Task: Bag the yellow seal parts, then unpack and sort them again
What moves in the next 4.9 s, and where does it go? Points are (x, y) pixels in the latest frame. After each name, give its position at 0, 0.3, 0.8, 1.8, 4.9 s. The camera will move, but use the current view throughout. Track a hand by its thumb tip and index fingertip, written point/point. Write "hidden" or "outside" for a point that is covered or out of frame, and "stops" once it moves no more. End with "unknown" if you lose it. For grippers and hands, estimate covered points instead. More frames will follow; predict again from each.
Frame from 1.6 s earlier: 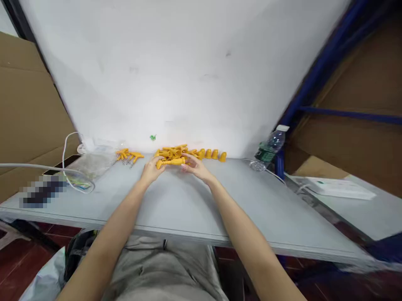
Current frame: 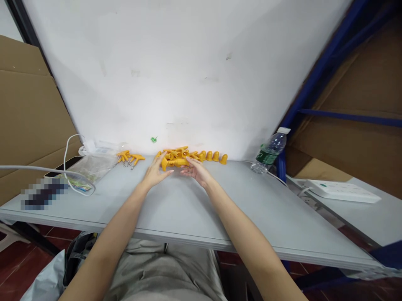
yellow plastic corkscrew with sleeve: (175, 163) (205, 142) (190, 152) hidden hidden
yellow plastic sleeve: (224, 159) (224, 159) (224, 159) (224, 159) (222, 167)
left hand: (171, 170)/(166, 154) (165, 167)/(163, 152) (163, 168)/(164, 156) (165, 171)/(168, 162) (90, 179)/(83, 169)
right hand: (186, 157)/(186, 160) (203, 145)/(207, 143) (190, 159)/(192, 149) (217, 161)/(219, 159) (215, 172)/(217, 168)

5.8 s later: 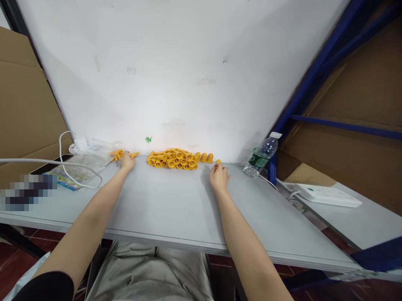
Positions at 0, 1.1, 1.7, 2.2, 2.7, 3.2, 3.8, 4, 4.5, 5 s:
yellow plastic sleeve: (218, 164) (177, 166) (177, 165) (173, 168) (174, 166) stops
yellow T-handle screw: (128, 156) (155, 163) (155, 162) (158, 163) (159, 163) (159, 163) (163, 164) stops
left hand: (134, 158)/(131, 152) (150, 159)/(151, 157) (151, 158)/(151, 158) (157, 160)/(157, 160) (157, 161)/(158, 160) (160, 162)/(159, 157) (161, 167)/(162, 160) (162, 168)/(163, 162) stops
right hand: (214, 168)/(215, 166) (178, 170)/(178, 163) (178, 170)/(176, 162) (177, 168)/(178, 171) (180, 163)/(180, 175) (178, 166)/(179, 161) (182, 159)/(185, 173) (181, 160)/(182, 175) (179, 163)/(179, 164) (179, 162)/(181, 168)

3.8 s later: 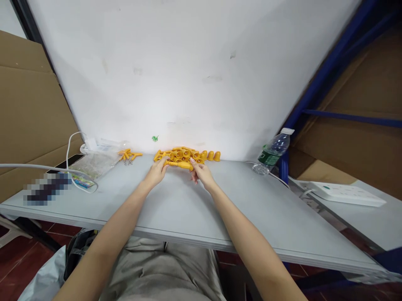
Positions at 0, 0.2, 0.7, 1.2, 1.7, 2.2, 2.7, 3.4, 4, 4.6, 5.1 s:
right hand: (189, 158)/(192, 171) (188, 158)/(189, 173) (186, 161)/(186, 163) (186, 161)/(188, 166) (185, 167)/(185, 160) (185, 166)/(186, 160) (186, 164)/(188, 164) (187, 165)/(187, 163) (188, 158)/(193, 169) (189, 156)/(191, 172) (185, 164)/(185, 164)

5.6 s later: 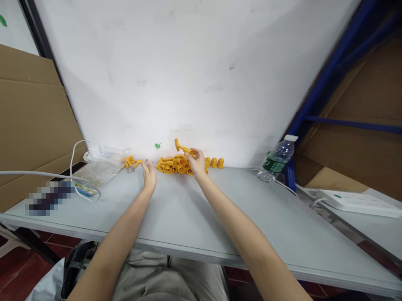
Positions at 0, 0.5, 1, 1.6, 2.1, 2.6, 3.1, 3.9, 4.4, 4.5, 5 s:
yellow plastic sleeve: hidden hidden hidden (212, 163) (214, 173) (214, 175) (214, 175) (213, 174) (217, 171) (217, 168) (185, 172)
yellow T-handle screw: hidden hidden hidden hidden hidden hidden (132, 158) (152, 175) (148, 177) (149, 177) (157, 171)
left hand: (150, 162)/(148, 159) (149, 163)/(150, 162) (151, 163)/(152, 163) (152, 163)/(154, 165) (163, 172)/(164, 171) (137, 167)/(135, 165) (140, 153)/(138, 154) (155, 177)/(157, 177) (141, 179)/(146, 173) (141, 179)/(146, 175) (152, 174)/(156, 168)
right hand: (187, 154)/(188, 149) (177, 163)/(173, 156) (204, 155)/(201, 150) (209, 166)/(210, 162) (210, 176)/(213, 174) (210, 178)/(212, 177) (210, 177)/(212, 177) (210, 177)/(212, 177) (215, 174)/(217, 169) (214, 172)/(217, 166) (186, 174)/(184, 169)

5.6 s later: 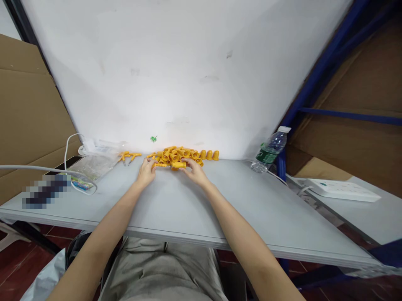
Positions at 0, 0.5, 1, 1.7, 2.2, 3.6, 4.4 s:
yellow T-handle screw: (158, 165) (163, 163) (171, 161) (170, 163) (167, 163) stops
left hand: (153, 167)/(157, 162) (159, 166)/(162, 160) (166, 162)/(169, 157) (167, 165)/(170, 160) (165, 165)/(169, 159) (167, 164)/(167, 159) (169, 163)/(168, 160)
right hand: (179, 168)/(179, 160) (179, 166)/(180, 160) (185, 160)/(186, 158) (189, 153)/(191, 170) (186, 160)/(189, 165) (184, 163)/(183, 157) (186, 157)/(187, 164)

